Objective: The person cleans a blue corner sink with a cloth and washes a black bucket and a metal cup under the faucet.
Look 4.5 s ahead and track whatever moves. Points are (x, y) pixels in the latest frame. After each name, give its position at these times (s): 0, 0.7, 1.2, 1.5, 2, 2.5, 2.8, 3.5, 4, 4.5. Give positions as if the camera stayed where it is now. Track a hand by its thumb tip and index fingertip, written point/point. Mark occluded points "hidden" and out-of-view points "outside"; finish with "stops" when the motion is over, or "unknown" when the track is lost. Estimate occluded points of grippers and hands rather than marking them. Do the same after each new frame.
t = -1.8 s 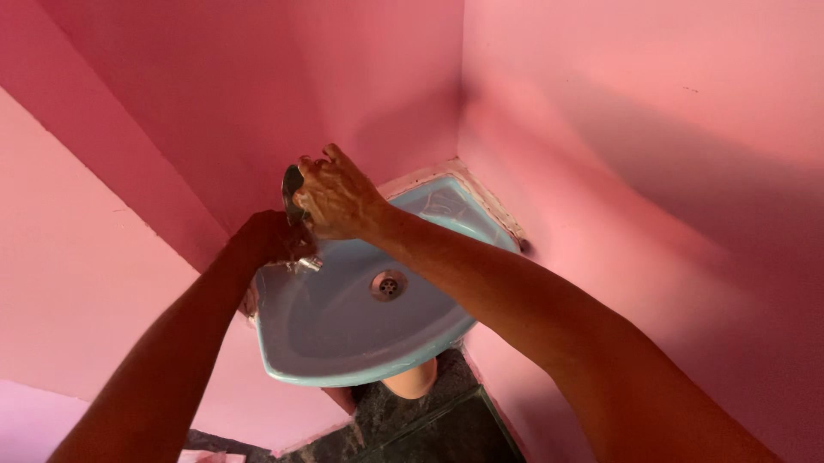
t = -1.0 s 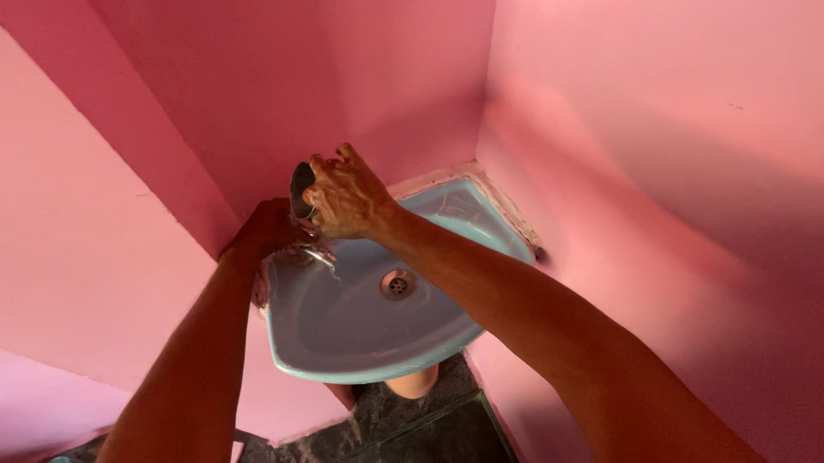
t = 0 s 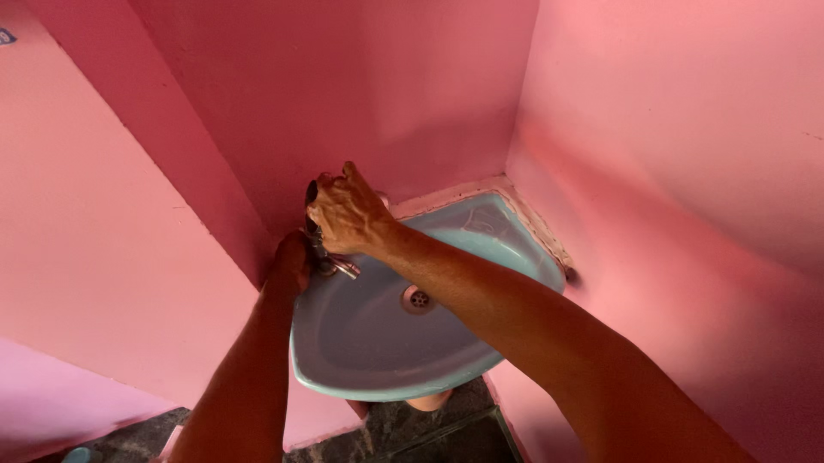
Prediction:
steel cup: (317, 202) (342, 192) (372, 195) (380, 205) (407, 220) (395, 184) (424, 180) (441, 178) (452, 185) (424, 186)
left hand: (306, 225)/(319, 226) (333, 234)/(321, 238) (361, 192)/(367, 207) (376, 178)/(394, 196) (410, 218)/(409, 181) (396, 217)/(402, 157) (418, 209)/(434, 152) (427, 207)/(451, 153) (434, 212)/(462, 161) (413, 212)/(433, 159)
right hand: (335, 225)/(325, 210) (348, 228)/(349, 212) (371, 216)/(377, 209) (381, 219)/(398, 214) (397, 199)/(409, 199) (428, 185)/(421, 181) (453, 180)/(454, 183) (456, 194)/(451, 186) (465, 193)/(457, 191) (446, 191)/(441, 186)

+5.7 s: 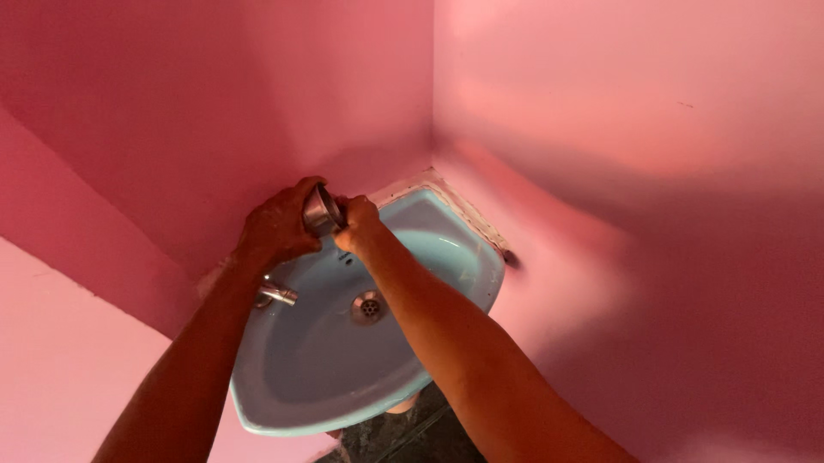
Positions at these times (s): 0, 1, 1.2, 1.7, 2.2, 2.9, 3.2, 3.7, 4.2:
steel cup: (319, 212) (435, 214) (442, 220) (448, 236) (445, 243) (426, 250) (417, 252) (416, 269) (406, 273)
left hand: (315, 248)/(320, 180) (422, 247)/(439, 184) (427, 249)/(445, 190) (438, 266)/(452, 207) (436, 272)/(451, 217) (416, 279)/(432, 223) (410, 280)/(419, 225) (408, 297)/(423, 242) (399, 300)/(413, 242)
right hand: (350, 205)/(332, 196) (447, 199)/(444, 194) (449, 202)/(453, 202) (451, 229)/(444, 218) (458, 253)/(458, 251) (435, 262)/(441, 266) (433, 267)/(438, 270) (423, 268)/(429, 267) (419, 271)/(426, 273)

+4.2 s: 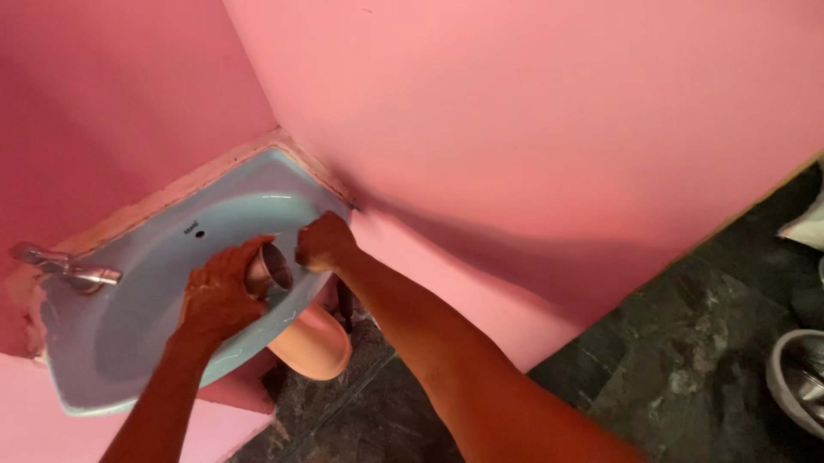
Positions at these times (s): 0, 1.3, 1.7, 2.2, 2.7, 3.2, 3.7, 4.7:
steel cup: (266, 270) (205, 320) (200, 334) (160, 363) (157, 364) (158, 345) (202, 329) (197, 305)
chrome faucet handle: (48, 257) (48, 257) (48, 257) (48, 257) (48, 257) (48, 257) (48, 257) (105, 236)
left hand: (263, 301)/(268, 235) (200, 356)/(199, 287) (195, 371)/(195, 305) (155, 396)/(151, 331) (152, 391)/(154, 333) (151, 383)/(152, 320) (214, 331)/(207, 305) (128, 272)/(106, 243)
right hand: (301, 262)/(313, 263) (280, 308)/(291, 309) (244, 327)/(265, 318) (220, 371)/(241, 369) (203, 382)/(233, 380) (243, 386)/(232, 352) (189, 359)/(202, 289) (218, 331)/(205, 279)

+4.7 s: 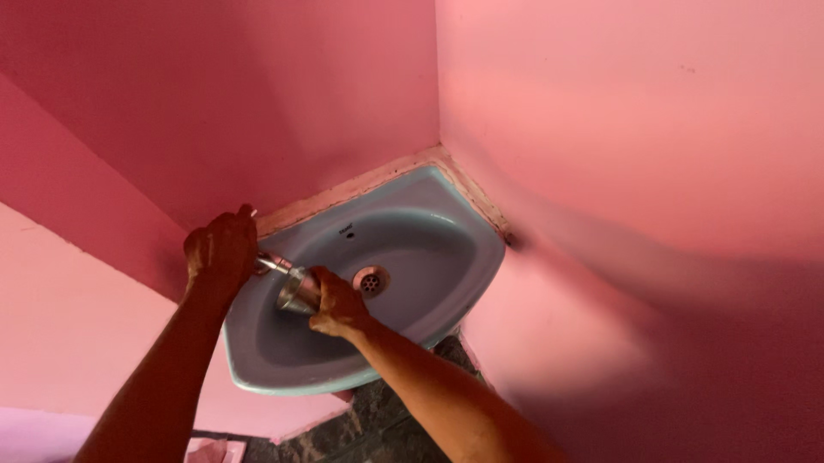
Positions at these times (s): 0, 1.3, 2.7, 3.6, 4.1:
chrome faucet handle: (249, 216) (209, 251) stops
left hand: (254, 250)/(242, 221) (281, 299)/(295, 289) (269, 292)/(285, 285) (270, 293)/(277, 282) (268, 286)/(276, 277)
right hand: (313, 321)/(311, 270) (315, 337)/(312, 284) (303, 330)/(301, 285) stops

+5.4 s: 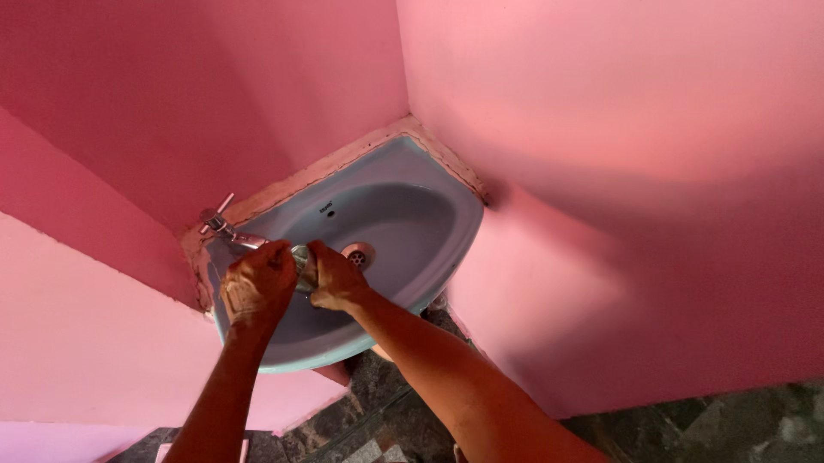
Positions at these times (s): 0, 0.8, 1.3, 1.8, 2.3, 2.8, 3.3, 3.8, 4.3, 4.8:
steel cup: (304, 268) (297, 270) (298, 270) (306, 265) (290, 240) (223, 251) (284, 285) (353, 316) (313, 330) (416, 249)
left hand: (287, 251)/(285, 248) (262, 230)/(235, 186) (252, 207)/(230, 194) (259, 222)/(259, 219) (211, 235)/(212, 240) (232, 236)/(226, 238) (260, 268)/(253, 265) (327, 318)/(326, 318) (283, 314)/(278, 315) (400, 270)/(397, 247)
right hand: (316, 300)/(310, 256) (312, 301)/(307, 253) (314, 300)/(307, 257) (318, 297)/(315, 247) (306, 280)/(291, 204) (246, 278)/(201, 207) (309, 326)/(280, 243) (385, 345)/(345, 281) (332, 365)/(304, 290) (418, 288)/(439, 211)

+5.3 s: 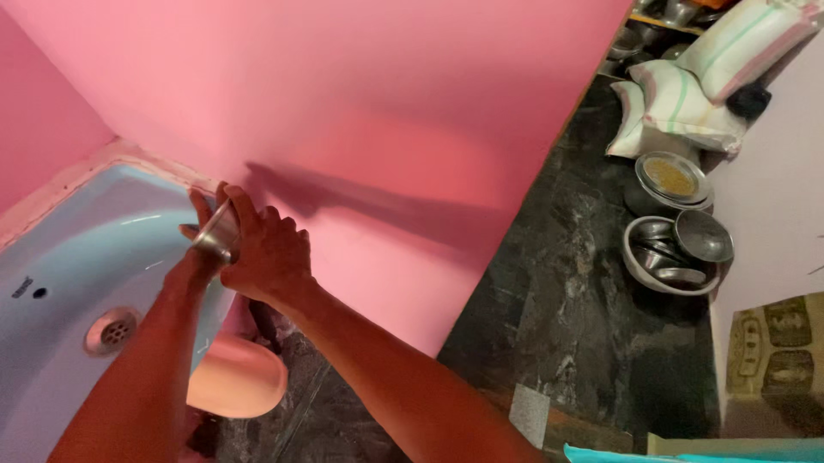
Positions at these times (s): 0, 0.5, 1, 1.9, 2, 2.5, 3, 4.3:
steel cup: (221, 233) (196, 282) (185, 314) (71, 289) (56, 286) (43, 317) (82, 311) (97, 217)
left hand: (256, 234)/(264, 204) (219, 310)/(223, 259) outside outside/(89, 260) (10, 302)/(72, 258) (99, 341)/(30, 304) (103, 342)/(55, 292) (130, 265)/(81, 241)
right hand: (234, 271)/(237, 186) (210, 327)/(194, 236) (219, 340)/(166, 260) (82, 345)/(71, 225) (44, 344)/(60, 221) (224, 288)/(235, 275) (173, 342)/(158, 348) (50, 255)/(78, 231)

